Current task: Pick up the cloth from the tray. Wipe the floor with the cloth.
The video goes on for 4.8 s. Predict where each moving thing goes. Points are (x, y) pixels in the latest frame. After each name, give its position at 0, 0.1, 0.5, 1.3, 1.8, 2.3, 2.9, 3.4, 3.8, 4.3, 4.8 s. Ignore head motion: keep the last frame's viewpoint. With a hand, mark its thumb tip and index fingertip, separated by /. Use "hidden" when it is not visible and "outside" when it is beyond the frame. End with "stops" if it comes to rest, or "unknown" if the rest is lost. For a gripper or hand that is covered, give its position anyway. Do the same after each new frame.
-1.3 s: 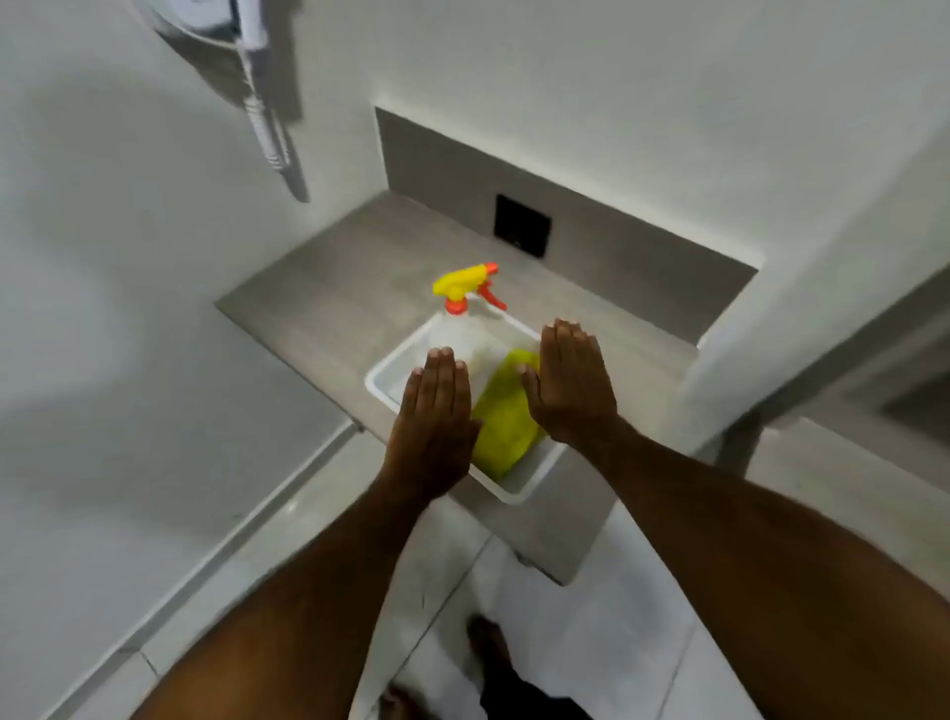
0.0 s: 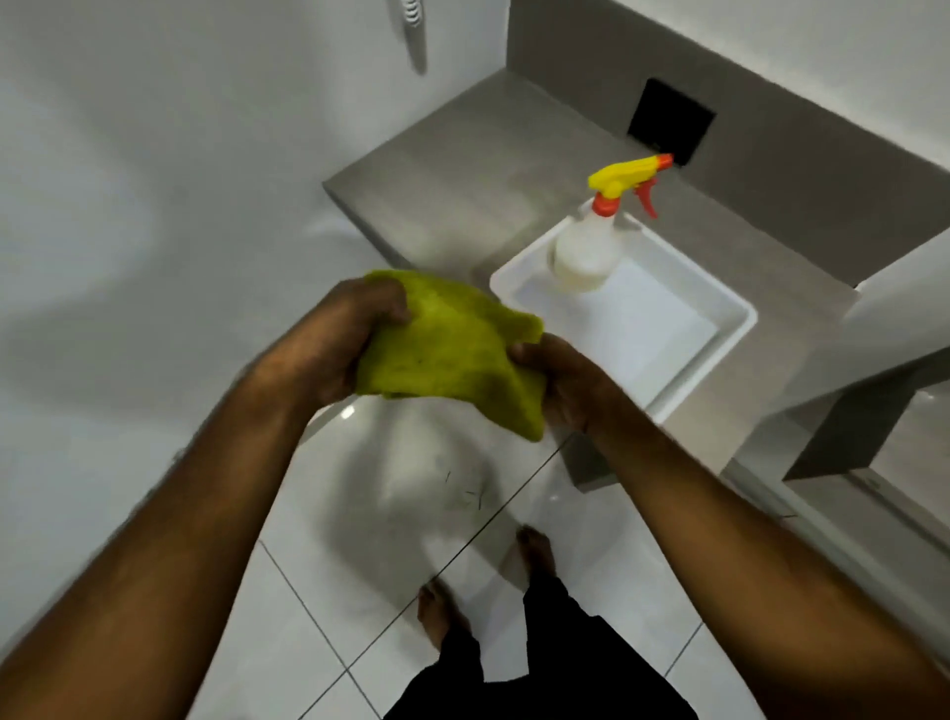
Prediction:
yellow-green cloth: (450, 350) (405, 393) (430, 488) (473, 496) (481, 507) (473, 480) (443, 471) (443, 502) (482, 489) (436, 479) (437, 469)
left hand: (415, 317)/(435, 310) (353, 362)/(369, 361) (403, 500)/(396, 508) (425, 528)/(403, 488) stops
right hand: (499, 352)/(476, 339) (458, 387)/(450, 363) (454, 469)/(462, 460) (485, 481)/(502, 466) (476, 514)/(466, 496) (466, 485)/(457, 468) (435, 481)/(431, 461) (438, 513)/(428, 492) (462, 486)/(479, 473) (429, 490)/(426, 470) (428, 477)/(429, 456)

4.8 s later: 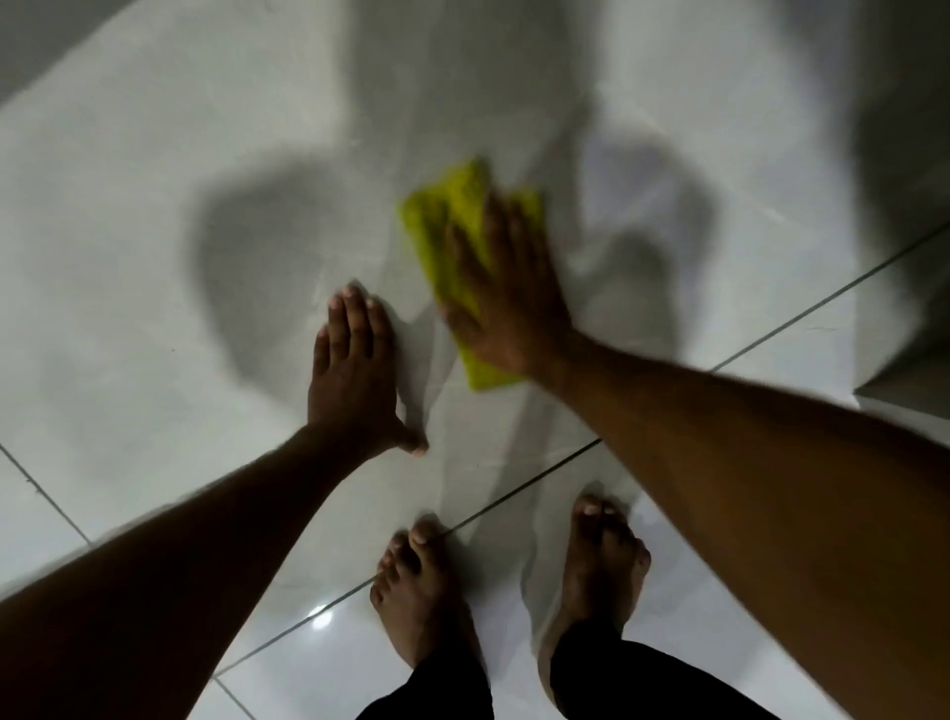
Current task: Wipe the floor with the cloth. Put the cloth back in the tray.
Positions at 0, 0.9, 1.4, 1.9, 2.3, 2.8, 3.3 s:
yellow-green cloth: (475, 272) (519, 379) (531, 372) hidden hidden hidden hidden
left hand: (436, 454)/(367, 297) (466, 442)/(391, 291) (351, 448)/(355, 443) unknown
right hand: (445, 292)/(458, 226) (562, 411)/(629, 369) (589, 426)/(606, 429) unknown

